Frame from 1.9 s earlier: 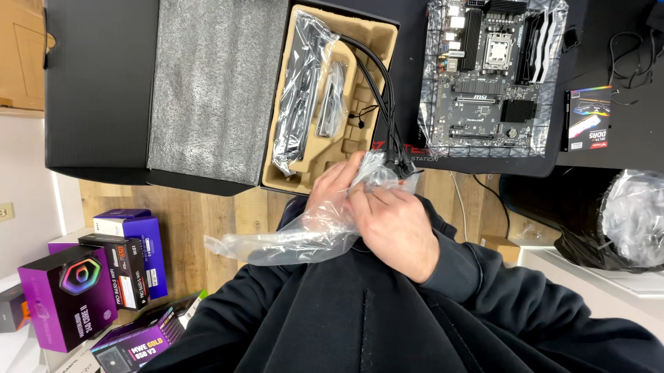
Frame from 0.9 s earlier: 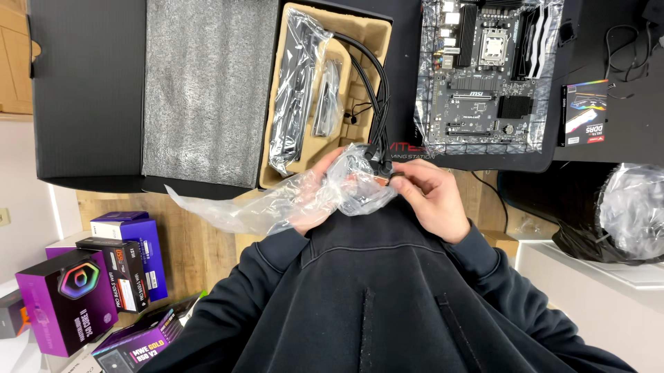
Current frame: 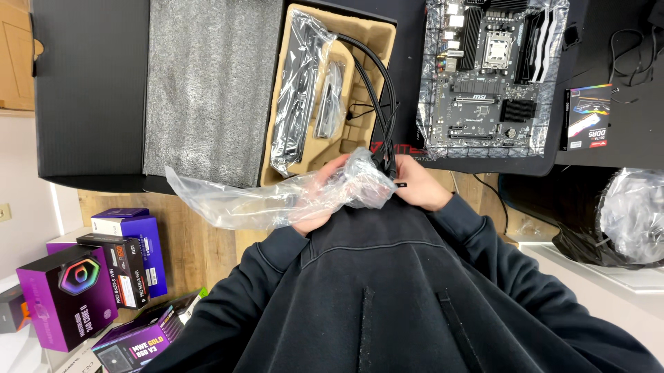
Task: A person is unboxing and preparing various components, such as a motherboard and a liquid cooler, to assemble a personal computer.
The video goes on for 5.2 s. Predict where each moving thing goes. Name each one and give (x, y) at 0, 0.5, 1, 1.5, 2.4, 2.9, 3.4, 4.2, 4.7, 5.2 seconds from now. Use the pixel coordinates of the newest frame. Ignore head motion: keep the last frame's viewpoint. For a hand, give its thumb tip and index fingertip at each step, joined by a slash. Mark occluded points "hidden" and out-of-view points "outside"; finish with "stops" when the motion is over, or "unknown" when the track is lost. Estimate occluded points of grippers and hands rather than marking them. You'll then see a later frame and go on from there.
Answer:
clear plastic bag: (290, 201) (291, 197) (326, 218) (333, 225) (355, 227) (357, 223) (358, 228) (332, 210) (305, 188) (316, 188)
black liquid cooler pump block with hoses: (378, 172) (383, 161) (401, 165) (399, 174) (406, 179) (407, 178) (413, 176) (406, 174) (397, 167) (410, 169)
left hand: (348, 194)/(345, 151) (367, 185)/(354, 141) (385, 183)/(380, 137) (384, 192)/(379, 145) (392, 197)/(392, 152) (393, 196)/(388, 160) (399, 190)/(394, 155) (388, 199)/(380, 154) (368, 183)/(359, 136) (365, 191)/(380, 151)
right hand: (365, 183)/(367, 176) (412, 184)/(422, 161) (394, 180)/(388, 174) (414, 177)/(410, 168) (404, 191)/(406, 187) (419, 184)/(424, 181) (407, 194)/(406, 192) (431, 170)/(427, 157) (399, 187)/(411, 144) (408, 186)/(400, 137)

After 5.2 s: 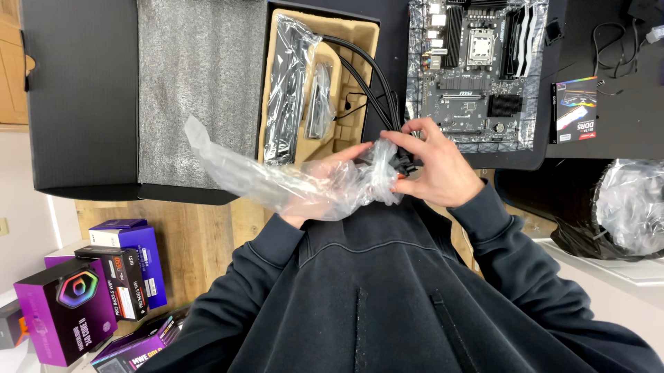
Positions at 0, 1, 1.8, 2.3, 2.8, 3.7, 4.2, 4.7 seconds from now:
clear plastic bag: (306, 189) (310, 206) (291, 164) (289, 146) (218, 143) (195, 277) (343, 342) outside
black liquid cooler pump block with hoses: (396, 166) (396, 158) (398, 151) (385, 154) (369, 160) (335, 165) stops
left hand: (354, 190)/(367, 149) (323, 171)/(323, 162) (286, 122)/(298, 114) (246, 83)/(261, 72) (145, 48)/(128, 36) (157, 245)/(137, 217) (416, 278)/(456, 278) outside
right hand: (396, 184)/(386, 135) (392, 176)/(399, 129) (393, 171)/(392, 125) (382, 172)/(383, 128) (367, 177)/(374, 140) (353, 192)/(351, 176) (381, 319)/(395, 271) outside

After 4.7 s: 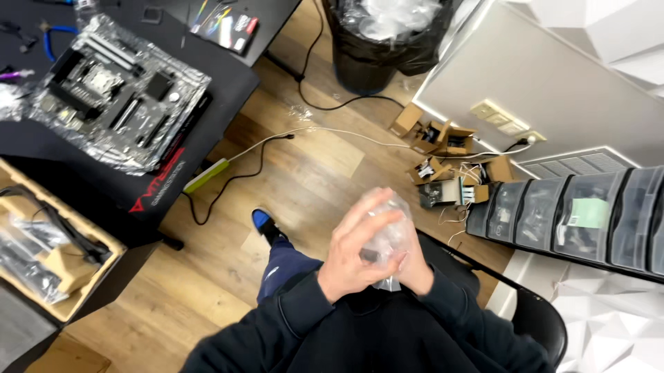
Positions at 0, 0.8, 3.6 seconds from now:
clear plastic bag: (388, 240) (411, 128) (381, 25)
left hand: (410, 255)/(402, 211) (418, 99)/(422, 106) (312, 129)/(314, 134)
right hand: (373, 233)/(366, 218) (430, 88)/(410, 94) (364, 38)/(367, 38)

